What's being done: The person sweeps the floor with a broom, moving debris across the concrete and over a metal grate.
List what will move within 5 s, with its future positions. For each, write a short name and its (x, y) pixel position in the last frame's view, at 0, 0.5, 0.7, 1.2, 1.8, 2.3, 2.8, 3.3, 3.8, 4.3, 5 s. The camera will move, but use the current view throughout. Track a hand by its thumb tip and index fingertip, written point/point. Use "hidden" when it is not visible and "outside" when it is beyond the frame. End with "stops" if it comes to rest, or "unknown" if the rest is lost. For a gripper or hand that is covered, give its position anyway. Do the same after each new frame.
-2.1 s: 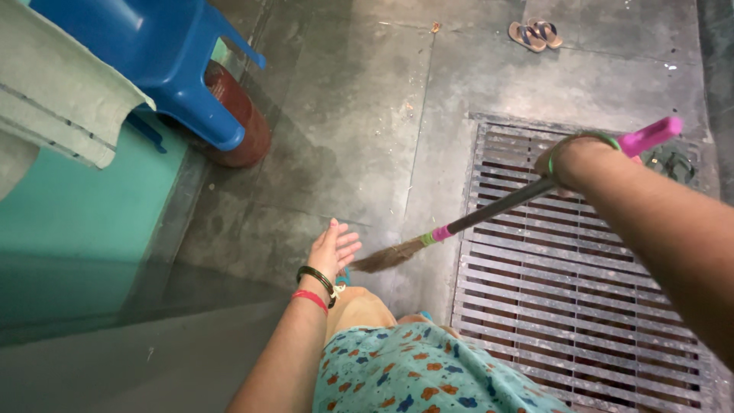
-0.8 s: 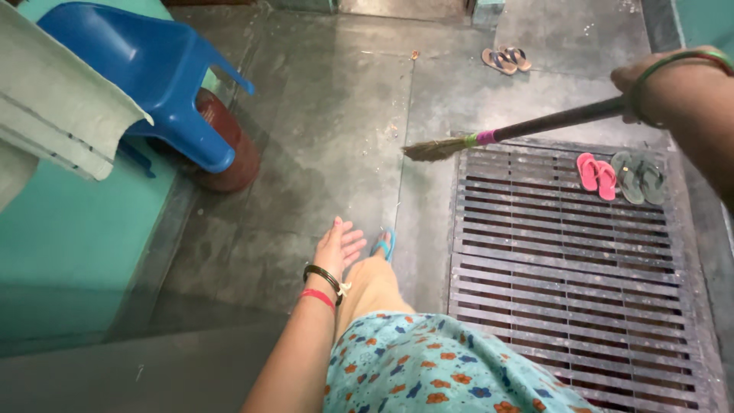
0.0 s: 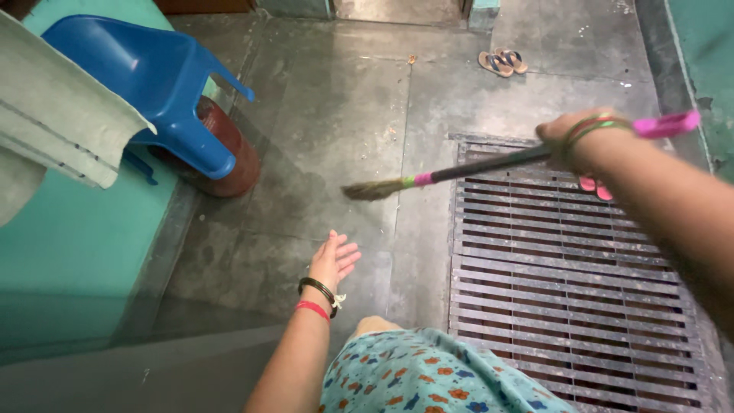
grass broom with black and pink handle: (487, 166) (424, 262) (424, 283) (433, 313) (446, 322) (476, 330) (496, 314) (515, 293) (549, 294) (529, 300) (496, 286)
left hand: (331, 233)/(344, 237) (302, 249)/(319, 251) (294, 261)/(312, 262) (268, 286)/(288, 284) (262, 295)/(284, 293) (297, 291)/(316, 289) (311, 289)/(328, 288) (322, 286)/(338, 286) (331, 280)/(346, 281) (332, 279)/(347, 280) (328, 268)/(342, 270)
right hand: (555, 159)/(553, 153) (478, 251)/(473, 243) (476, 286)/(472, 278) (474, 330)/(480, 318) (481, 346)/(492, 338) (510, 353)/(524, 337) (537, 338)/(543, 325) (554, 324)/(558, 313) (603, 316)/(603, 303) (579, 318)/(583, 302) (540, 304)/(541, 285)

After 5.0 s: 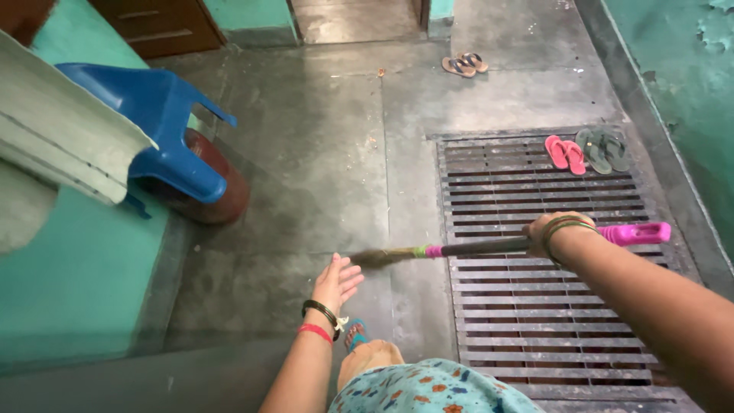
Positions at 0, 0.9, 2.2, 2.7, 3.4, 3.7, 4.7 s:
grass broom with black and pink handle: (491, 247) (449, 242) (442, 254) (433, 219) (430, 208) (396, 200) (328, 190)
left hand: (334, 257)/(348, 260) (297, 205)/(313, 213) (293, 211)/(310, 220) (274, 198)/(291, 207) (260, 191)/(278, 200) (254, 169)/(270, 178) (276, 89)/(282, 100)
right hand: (532, 254)/(531, 239) (482, 250)/(492, 238) (488, 271)/(490, 256) (460, 241)/(465, 234) (460, 217)/(461, 215) (425, 211)/(429, 203) (358, 196)/(363, 187)

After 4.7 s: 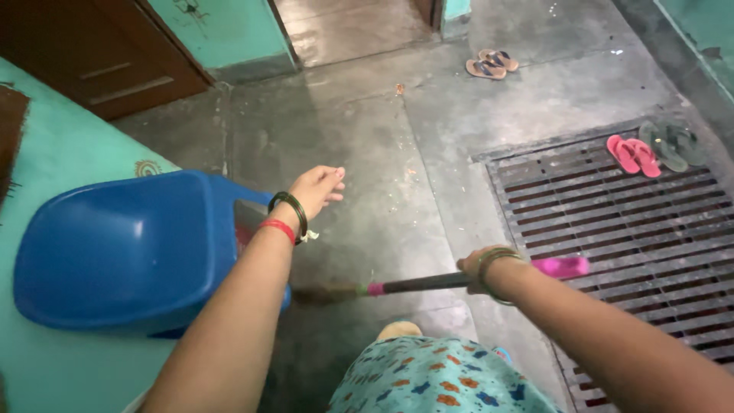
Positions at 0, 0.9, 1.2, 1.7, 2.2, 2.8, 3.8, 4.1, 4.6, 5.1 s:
grass broom with black and pink handle: (424, 283) (380, 254) (383, 244) (485, 265) (500, 266) (536, 274) (528, 243) (460, 197) (372, 143) (314, 179)
left hand: (341, 170)/(342, 176) (308, 182)/(311, 184) (294, 195)/(298, 195) (358, 178)/(364, 182) (364, 192)/(370, 196) (387, 199)/(390, 201) (462, 219)/(456, 225) (491, 212)/(484, 237) (359, 177)/(357, 176) (280, 176)/(277, 161)
right hand: (472, 291)/(469, 273) (414, 269)/(416, 256) (412, 262)/(419, 252) (525, 293)/(530, 278) (533, 298)/(540, 287) (580, 299)/(585, 292) (557, 294)/(557, 278) (470, 257)/(484, 239) (401, 217)/(410, 199) (467, 249)/(481, 249)

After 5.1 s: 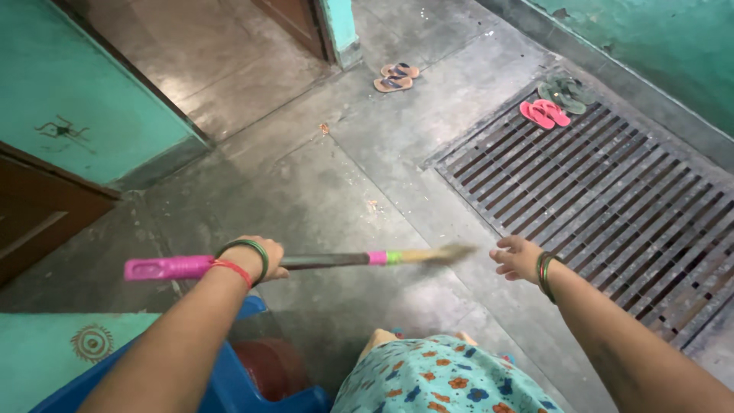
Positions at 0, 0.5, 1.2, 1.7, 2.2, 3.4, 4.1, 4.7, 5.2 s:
grass broom with black and pink handle: (321, 260) (280, 256) (299, 264) (339, 266) (351, 272) (249, 271) (261, 293) (313, 282) (329, 291)
left hand: (286, 276)/(271, 261) (255, 269)/(243, 255) (271, 276)/(261, 263) (311, 279)/(301, 263) (331, 287)/(321, 276) (240, 292)/(217, 286) (250, 308)/(226, 298) (291, 299)/(275, 286) (314, 305)/(298, 292)
right hand: (493, 251)/(500, 244) (484, 259)/(489, 251) (482, 258)/(488, 250) (493, 260)/(498, 253) (505, 269)/(511, 263) (481, 261)/(486, 255) (479, 261)/(486, 255) (479, 259)/(486, 254) (495, 265)/(502, 259)

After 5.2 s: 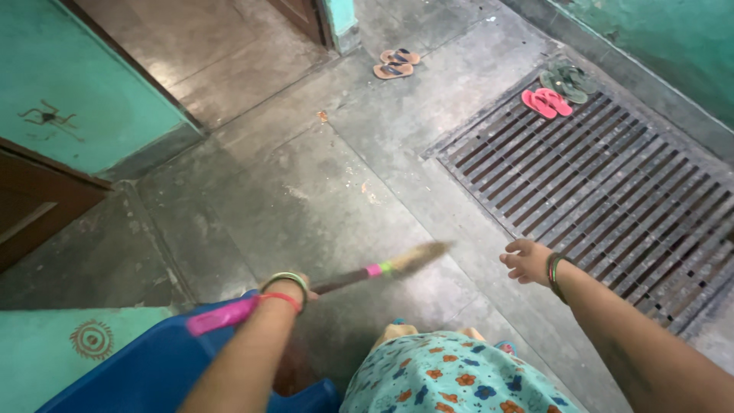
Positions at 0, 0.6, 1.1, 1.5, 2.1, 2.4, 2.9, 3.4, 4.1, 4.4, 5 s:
grass broom with black and pink handle: (333, 285) (300, 262) (362, 265) (327, 244) (394, 261) (327, 236) (351, 254) (322, 243) (421, 256) (402, 230) (415, 227)
left hand: (317, 299)/(300, 286) (285, 282)/(265, 272) (349, 277)/(331, 265) (313, 264)/(294, 257) (375, 273)/(365, 262) (318, 256)/(300, 251) (337, 271)/(319, 265) (312, 263)/(294, 258) (402, 267)/(387, 255) (393, 247)/(375, 240) (411, 246)/(388, 249)
right hand: (501, 257)/(506, 252) (478, 249)/(483, 243) (510, 264)/(517, 260) (498, 260)/(505, 255) (541, 269)/(545, 268) (520, 262)/(526, 260) (506, 251)/(512, 247) (510, 255)/(516, 251) (530, 246)/(532, 243) (563, 234)/(564, 232) (562, 195)/(560, 195)

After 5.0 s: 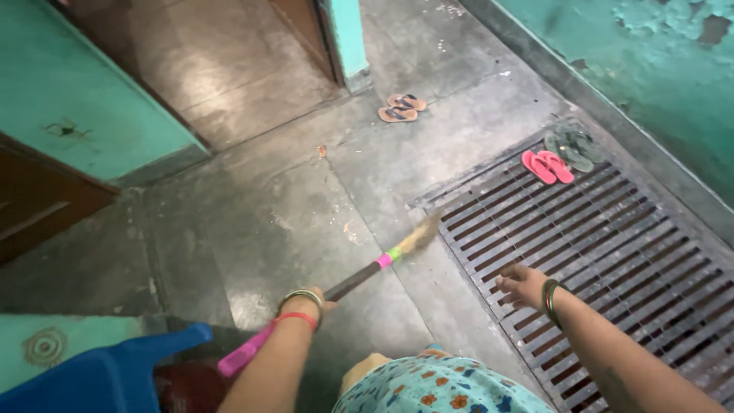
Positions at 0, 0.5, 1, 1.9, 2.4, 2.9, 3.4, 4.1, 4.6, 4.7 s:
grass broom with black and pink handle: (346, 286) (278, 312) (325, 326) (270, 326) (242, 304) (209, 335) (289, 301) (311, 253) (307, 279) (280, 285)
left hand: (334, 306)/(316, 303) (271, 344)/(259, 339) (316, 351)/(295, 347) (249, 346)/(236, 335) (221, 331)/(210, 319) (185, 357)/(176, 339) (265, 321)/(259, 303) (296, 274)/(291, 269) (289, 299)/(286, 292) (267, 308)/(263, 300)
right hand: (499, 280)/(503, 277) (492, 270)/(494, 266) (478, 274)/(480, 270) (426, 277)/(436, 268) (421, 275)/(432, 267) (425, 276)/(434, 271) (447, 281)/(454, 275) (489, 287)/(496, 282) stops

